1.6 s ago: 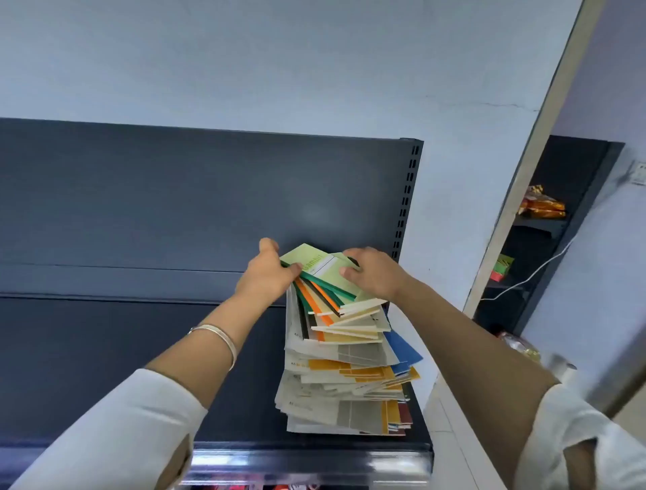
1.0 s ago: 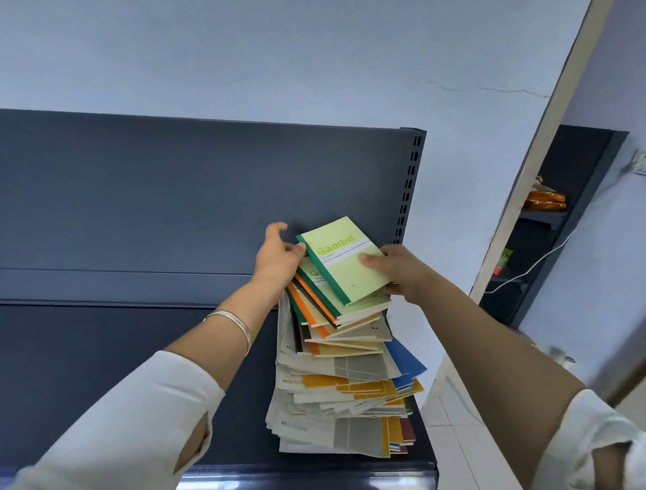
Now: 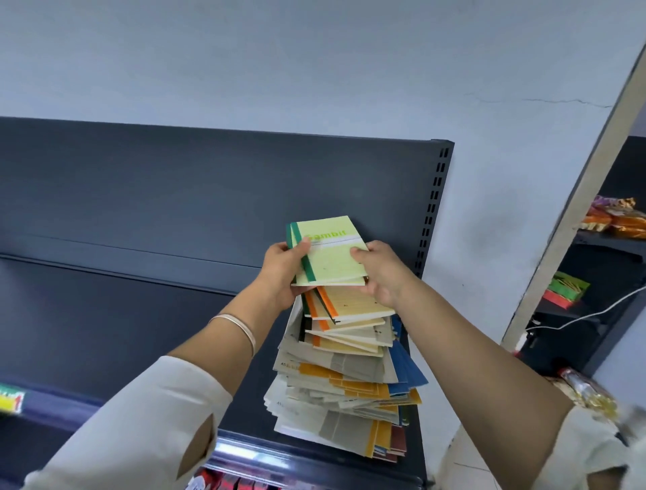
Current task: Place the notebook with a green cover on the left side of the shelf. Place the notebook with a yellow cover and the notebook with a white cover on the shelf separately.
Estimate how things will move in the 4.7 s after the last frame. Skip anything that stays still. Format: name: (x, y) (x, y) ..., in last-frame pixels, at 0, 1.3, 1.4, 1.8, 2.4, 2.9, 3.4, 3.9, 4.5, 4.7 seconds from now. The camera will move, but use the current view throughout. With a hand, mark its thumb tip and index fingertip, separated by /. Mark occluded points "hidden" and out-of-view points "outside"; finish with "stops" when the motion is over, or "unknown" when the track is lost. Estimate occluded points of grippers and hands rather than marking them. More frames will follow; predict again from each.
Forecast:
green Gambit notebooks: (327, 250) outside outside outside outside outside outside stops
left hand: (307, 243)/(301, 244) outside outside outside outside outside outside (138, 263)/(155, 258) (279, 265)/(293, 260) (296, 270)/(309, 262)
right hand: (349, 251)/(350, 251) outside outside outside outside outside (11, 249)/(27, 249) (167, 277)/(188, 270) (333, 296)/(357, 286) (345, 286)/(374, 284)

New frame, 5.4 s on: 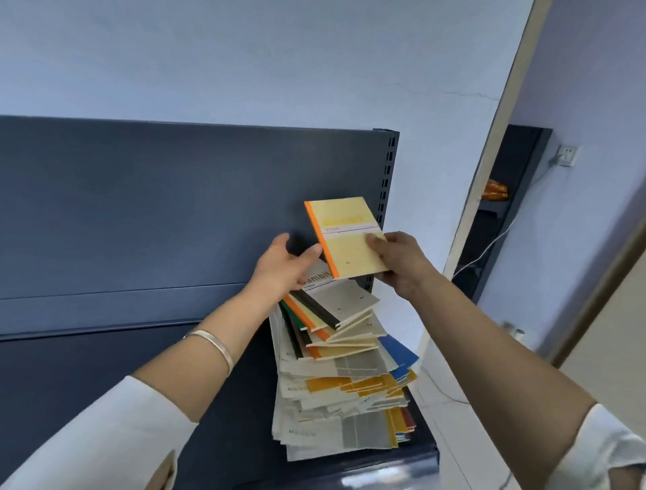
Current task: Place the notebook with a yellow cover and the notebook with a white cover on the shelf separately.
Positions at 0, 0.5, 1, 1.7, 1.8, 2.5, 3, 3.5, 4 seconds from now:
yellow Gambit notebook: (346, 236) (282, 273) (195, 248) outside outside outside outside outside outside
white Gambit notebook: (333, 296) (342, 293) (282, 245) outside outside outside outside outside outside
left hand: (317, 245)/(290, 231) (281, 277)/(272, 267) (173, 255)/(169, 248) outside outside outside outside outside (47, 327)/(59, 308)
right hand: (366, 236)/(369, 240) (344, 289)/(354, 288) (308, 230)/(306, 233) outside outside outside outside outside (110, 324)/(121, 298)

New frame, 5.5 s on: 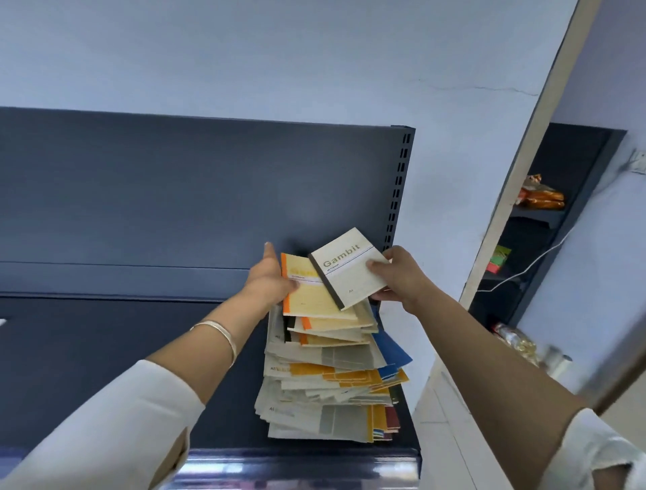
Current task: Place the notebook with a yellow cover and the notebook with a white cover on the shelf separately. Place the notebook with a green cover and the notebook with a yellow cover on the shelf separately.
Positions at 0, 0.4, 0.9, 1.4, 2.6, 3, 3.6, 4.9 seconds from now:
white Gambit notebook: (350, 267) (327, 249) (76, 286) outside outside outside outside outside
yellow Gambit notebook: (312, 288) (263, 265) (4, 318) outside outside outside outside outside
left hand: (295, 283)/(265, 241) (233, 254)/(225, 240) outside outside outside outside outside outside
right hand: (369, 260)/(377, 258) (344, 246)/(345, 246) (99, 285)/(100, 274) outside outside outside outside (26, 312)/(53, 297)

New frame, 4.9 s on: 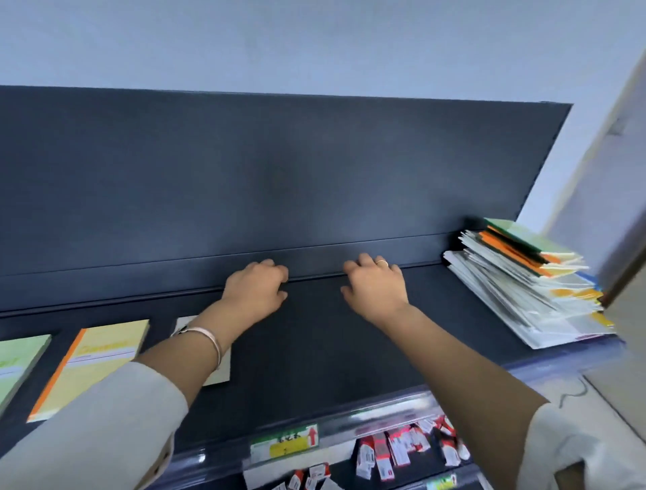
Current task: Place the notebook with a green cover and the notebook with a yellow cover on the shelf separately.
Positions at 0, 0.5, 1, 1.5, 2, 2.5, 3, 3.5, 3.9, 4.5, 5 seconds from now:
green Gambit notebook: (529, 236) (529, 236) (529, 236) (525, 232) (531, 200) (461, 209) (214, 300) outside outside outside outside
yellow Gambit notebook: hidden hidden (559, 263) (548, 255) (565, 209) (511, 198) (291, 260) (156, 313) (121, 332) (102, 356) (94, 359)
left hand: (287, 286)/(285, 275) (513, 250)/(507, 243) (527, 229)/(514, 239) (513, 233)/(513, 236) (518, 206)/(518, 200) (437, 223)/(438, 215) (179, 315)/(179, 309) outside outside outside outside
right hand: (344, 283)/(349, 269) (560, 243)/(554, 231) (550, 238)/(555, 231) (553, 227)/(551, 239) (569, 210)/(563, 212) (519, 203)/(510, 202) (312, 257)/(304, 254) (186, 308)/(180, 301) (151, 324)/(143, 320) (140, 352)/(143, 344) (133, 348)/(141, 347)

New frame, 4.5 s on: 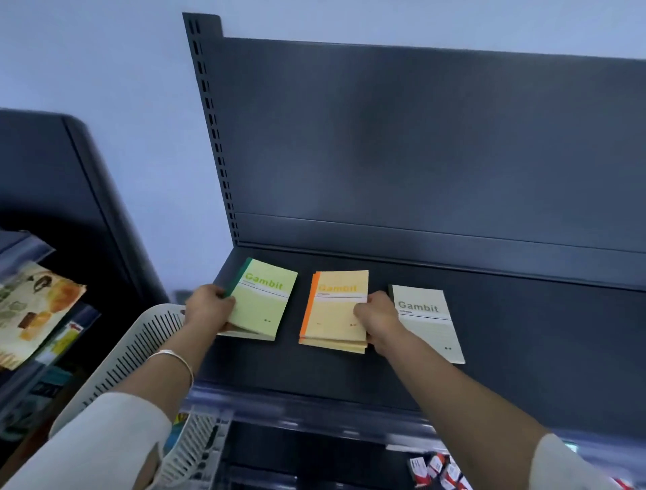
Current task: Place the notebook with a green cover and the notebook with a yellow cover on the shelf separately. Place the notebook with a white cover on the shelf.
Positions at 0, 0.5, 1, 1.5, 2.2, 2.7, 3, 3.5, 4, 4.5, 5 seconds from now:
green Gambit notebook: (260, 297) (259, 297) (257, 300) (257, 303) (276, 302) stops
left hand: (228, 298)/(226, 295) (228, 300)/(223, 297) (228, 306)/(221, 302) (247, 294)/(238, 274) (591, 280)/(580, 273) outside outside outside outside outside outside
right hand: (358, 310)/(357, 302) (354, 304)/(356, 305) (360, 313)/(363, 314) (361, 298)/(369, 289) outside outside outside outside outside outside outside

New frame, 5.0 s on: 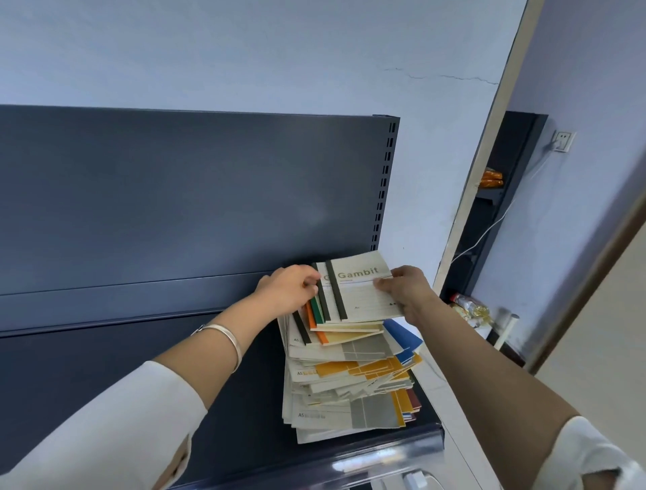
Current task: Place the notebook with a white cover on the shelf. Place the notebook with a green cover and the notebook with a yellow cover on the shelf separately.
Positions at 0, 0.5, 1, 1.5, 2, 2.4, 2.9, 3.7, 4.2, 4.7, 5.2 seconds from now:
white Gambit notebook: (364, 286) (344, 265) (108, 302) outside outside outside outside outside hidden hidden hidden
white Gambit notebook: (327, 293) (292, 270) outside outside outside outside outside hidden hidden hidden hidden
green Gambit notebook: hidden (340, 297) (340, 297) (340, 297) (340, 297) (340, 297) (340, 297) (340, 297) (340, 297) (340, 297) (341, 282)
left hand: (316, 283)/(322, 272) (278, 264)/(280, 252) outside outside outside outside outside outside (224, 319)/(233, 306) (273, 303)/(281, 291) (309, 275)/(306, 294)
right hand: (374, 283)/(383, 276) (358, 260)/(361, 256) (143, 283)/(143, 277) outside outside outside outside outside (291, 323)/(304, 299) (316, 327)/(331, 309) (356, 308)/(344, 287)

